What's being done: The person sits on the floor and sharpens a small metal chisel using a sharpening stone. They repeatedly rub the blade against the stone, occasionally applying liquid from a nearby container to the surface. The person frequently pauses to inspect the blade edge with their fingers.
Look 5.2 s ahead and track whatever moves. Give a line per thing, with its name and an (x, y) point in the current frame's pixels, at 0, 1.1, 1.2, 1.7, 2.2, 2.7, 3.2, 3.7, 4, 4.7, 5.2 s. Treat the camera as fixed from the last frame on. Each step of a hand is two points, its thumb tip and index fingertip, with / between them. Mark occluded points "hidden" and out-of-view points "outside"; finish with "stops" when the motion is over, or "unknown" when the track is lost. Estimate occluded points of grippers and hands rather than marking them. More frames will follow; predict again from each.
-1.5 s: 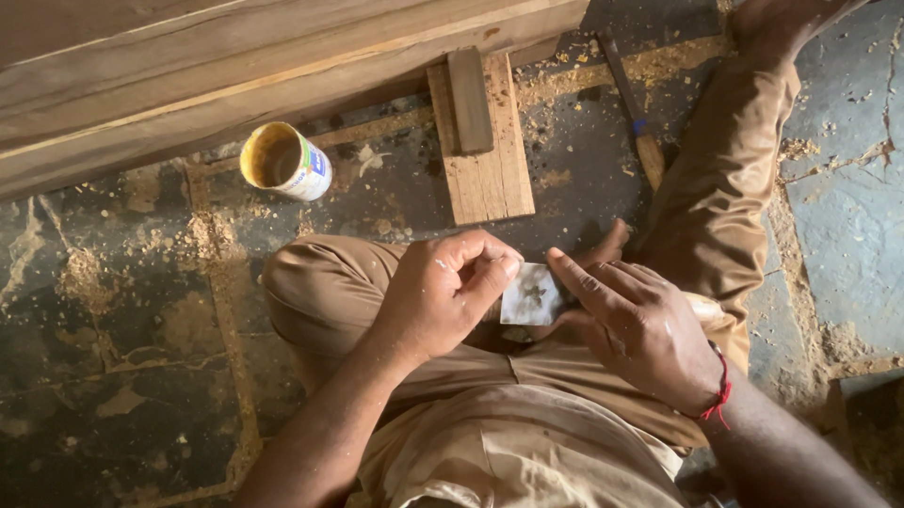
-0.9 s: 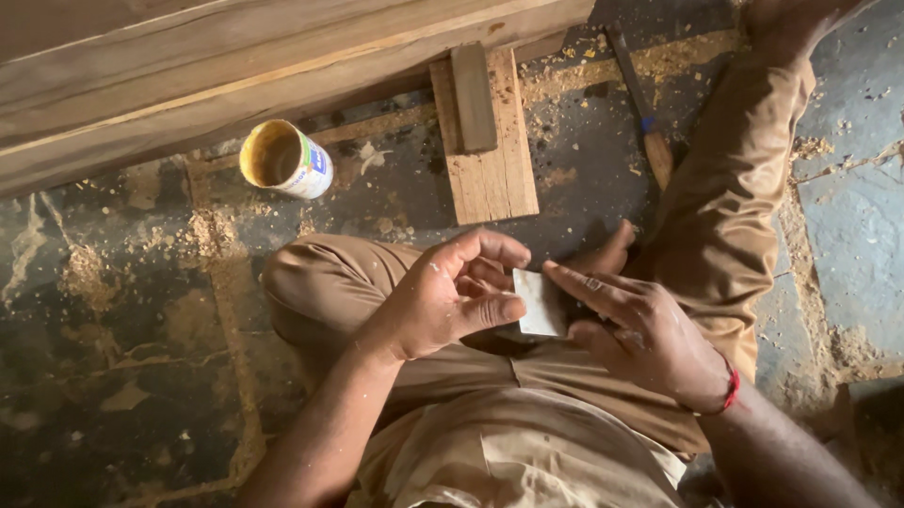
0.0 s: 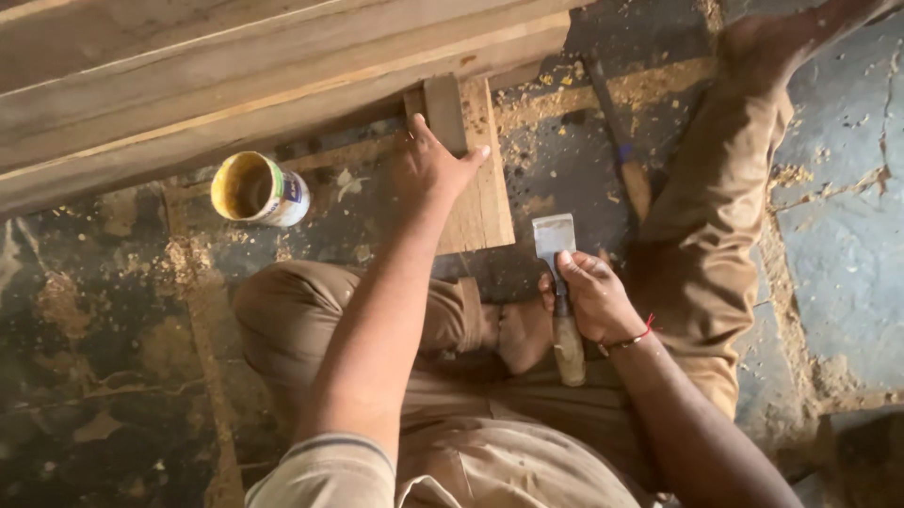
wide-bladed chisel with wooden handle: (561, 296) (562, 288) (561, 288) (558, 282) (571, 283) (570, 289) (564, 289) (541, 216) (504, 167) (504, 141) (502, 124)
left hand: (479, 153)/(414, 120) (439, 149)/(429, 134) (438, 149)/(433, 138) (525, 196)/(501, 131) (262, 168)/(265, 173) (294, 179)/(280, 177) (363, 149)/(352, 155) (413, 162)/(425, 118) (471, 223)/(453, 151) (492, 205)/(448, 124) (490, 190)/(446, 118)
right hand: (563, 250)/(550, 269) (567, 244)/(557, 259) (565, 244)/(554, 261) (562, 240)/(553, 255) (580, 246)/(570, 256) (579, 251)/(568, 262) (566, 256)/(566, 267) (526, 209)/(535, 210) (486, 172)/(495, 160) (498, 144)/(474, 143) (504, 137)/(469, 133)

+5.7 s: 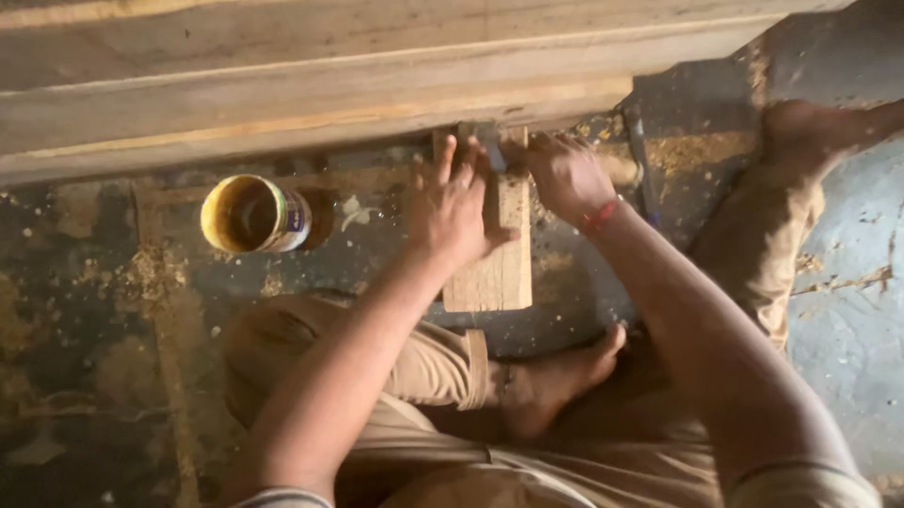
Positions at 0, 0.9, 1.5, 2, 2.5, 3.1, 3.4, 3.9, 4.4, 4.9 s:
wide-bladed chisel with wooden handle: (544, 159) (543, 206) (550, 138) (542, 149) (521, 148) (531, 178) (543, 185) (548, 200) (549, 199) (550, 212)
left hand: (523, 245)/(481, 148) (523, 266)/(485, 197) (532, 226)/(490, 130) (520, 236)/(475, 145) (495, 235)/(450, 149) (503, 267)/(456, 172) (529, 257)/(481, 161) (529, 266)/(492, 163) (528, 269)/(488, 169) (520, 284)/(487, 182)
right hand: (543, 161)/(511, 148) (528, 215)/(511, 190) (548, 143)/(518, 125) (528, 150)/(496, 136) (536, 161)/(525, 139) (549, 184)/(544, 183) (557, 209)/(540, 191) (561, 227)/(550, 203) (563, 247)/(549, 219) (569, 231)/(552, 218)

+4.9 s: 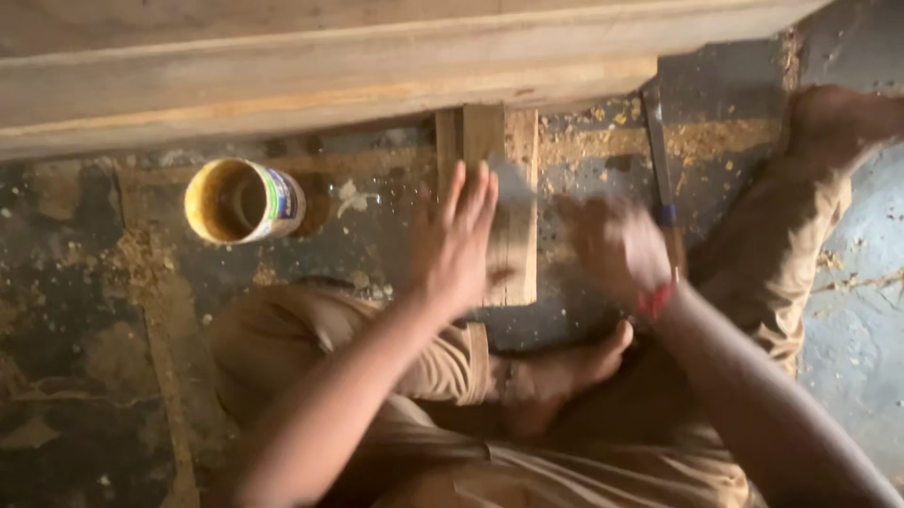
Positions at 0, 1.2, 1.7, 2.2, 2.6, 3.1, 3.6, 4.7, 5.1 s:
wide-bladed chisel with wooden handle: (559, 209) (554, 179) (536, 160) (543, 162) (566, 158) (564, 164) (550, 181) (547, 215) (553, 168)
left hand: (525, 285)/(493, 177) (522, 262)/(473, 161) (499, 259)/(452, 173) (510, 260)/(459, 172) (535, 232)/(491, 135) (537, 232)/(491, 142) (509, 278)/(482, 191) (524, 303)/(474, 202) (513, 252)/(493, 145)
right hand: (579, 229)/(561, 214) (571, 195)/(543, 172) (559, 157)/(531, 146) (581, 165)/(544, 154) (590, 182)/(574, 151) (591, 182)/(574, 155) (562, 179)/(560, 166) (563, 229)/(551, 203) (566, 190)/(567, 159)

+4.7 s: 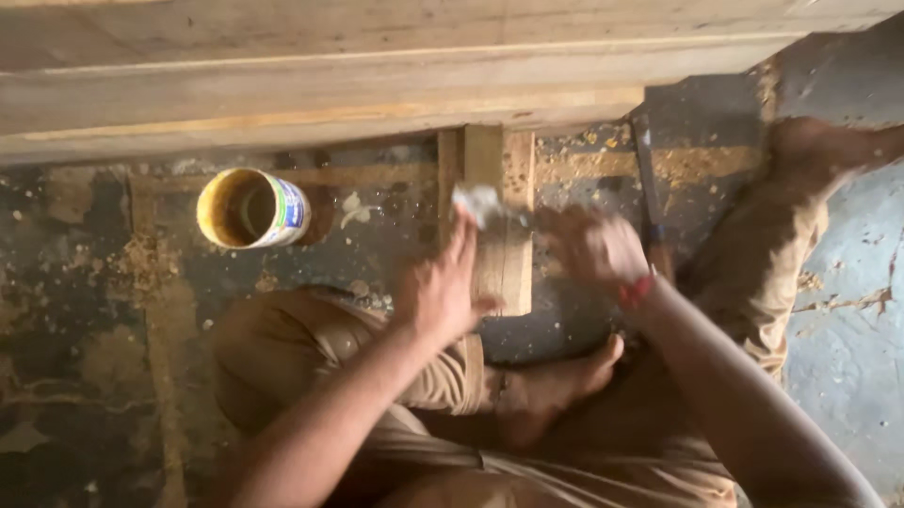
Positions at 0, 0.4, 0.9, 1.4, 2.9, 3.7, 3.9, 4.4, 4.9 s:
wide-bladed chisel with wooden handle: (534, 222) (540, 178) (539, 177) (525, 178) (541, 184) (548, 184) (552, 214) (570, 308) (600, 360)
left hand: (511, 305)/(465, 207) (501, 256)/(484, 154) (519, 252)/(481, 164) (506, 260)/(459, 173) (509, 262)/(471, 172) (530, 257)/(492, 143) (512, 280)/(486, 178) (559, 398)/(571, 307) (566, 419)/(616, 327)
right hand: (548, 236)/(538, 211) (552, 198)/(552, 169) (559, 195)/(545, 170) (554, 189)/(532, 172) (558, 202)/(536, 185) (562, 207)/(553, 189) (557, 234)/(545, 207) (602, 308)/(554, 341) (621, 353)/(574, 390)

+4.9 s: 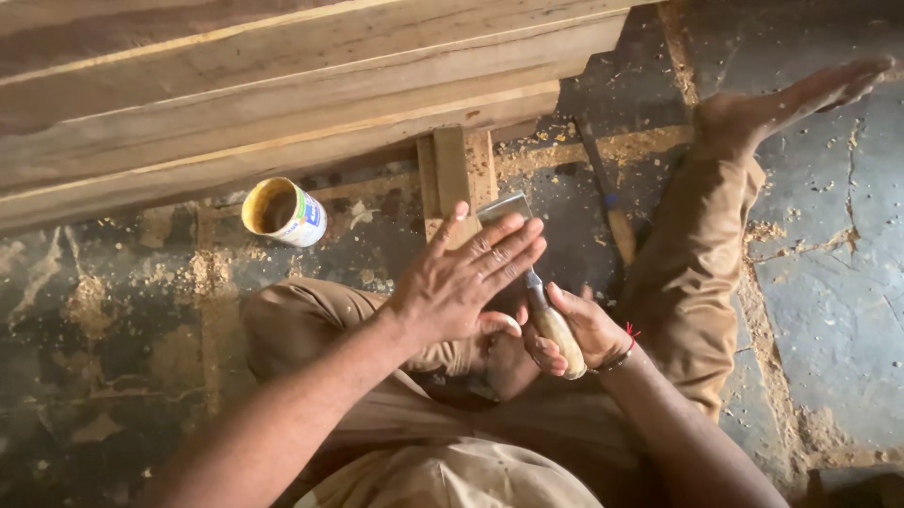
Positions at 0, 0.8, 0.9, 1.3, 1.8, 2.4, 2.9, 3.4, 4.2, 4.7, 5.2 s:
wide-bladed chisel with wooden handle: (535, 286) (515, 285) (515, 284) (510, 295) (510, 299) (509, 305) (502, 298) (508, 299) (507, 308) (518, 312) (524, 202)
left hand: (515, 341)/(534, 248) (451, 265)/(448, 231) (451, 278)/(447, 237) (436, 255)/(439, 256) (437, 289)/(443, 261) (428, 300)/(436, 275) (442, 309)/(437, 261) (435, 290)/(442, 253) (439, 266)/(445, 276) (453, 299)/(464, 270) (452, 235)/(462, 195)
right hand: (557, 284)/(522, 320) (513, 308)/(522, 277) (515, 306)/(524, 275) (513, 312)/(519, 280) (511, 315)/(519, 282) (514, 323)/(517, 290) (511, 317)/(519, 285) (514, 320)/(523, 291) (514, 325)/(523, 298) (530, 340)/(527, 312) (524, 211)/(491, 192)

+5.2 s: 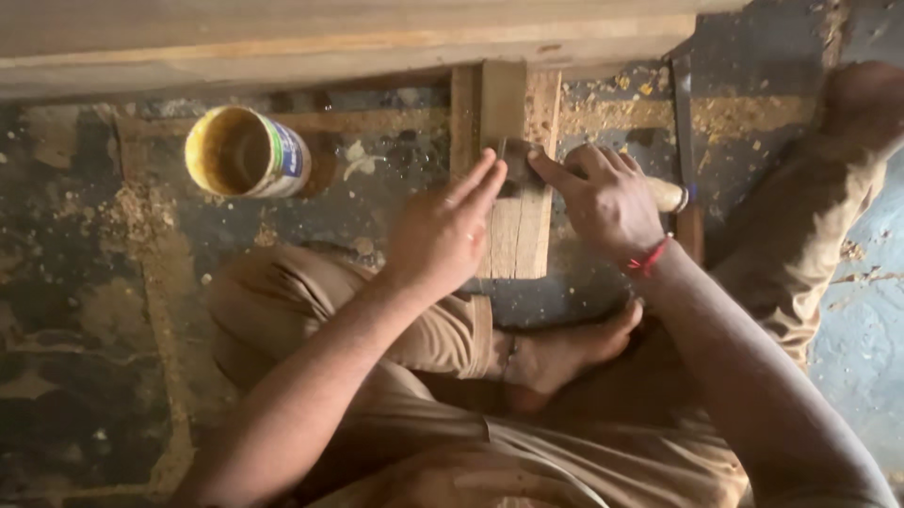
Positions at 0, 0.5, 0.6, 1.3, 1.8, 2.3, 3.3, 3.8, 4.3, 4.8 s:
wide-bladed chisel with wooden handle: (582, 178) (579, 180) (581, 201) (573, 125) (574, 136) (574, 133) (574, 130) (580, 107) (581, 146) (581, 155)
left hand: (479, 209)/(501, 159) (532, 254)/(499, 172) (537, 261)/(499, 179) (538, 200)/(501, 100) (538, 205)/(509, 103) (534, 201)/(510, 93) (523, 225)/(489, 122) (528, 212)/(499, 114) (522, 225)/(509, 122) (511, 211)/(523, 100)
right hand: (574, 185)/(536, 154) (566, 184)/(532, 156) (566, 193)/(531, 163) (563, 131)/(535, 96) (564, 141)/(540, 104) (562, 129)/(539, 95) (569, 142)/(530, 122) (563, 115)/(530, 107) (562, 155)/(532, 119) (560, 161)/(539, 119)

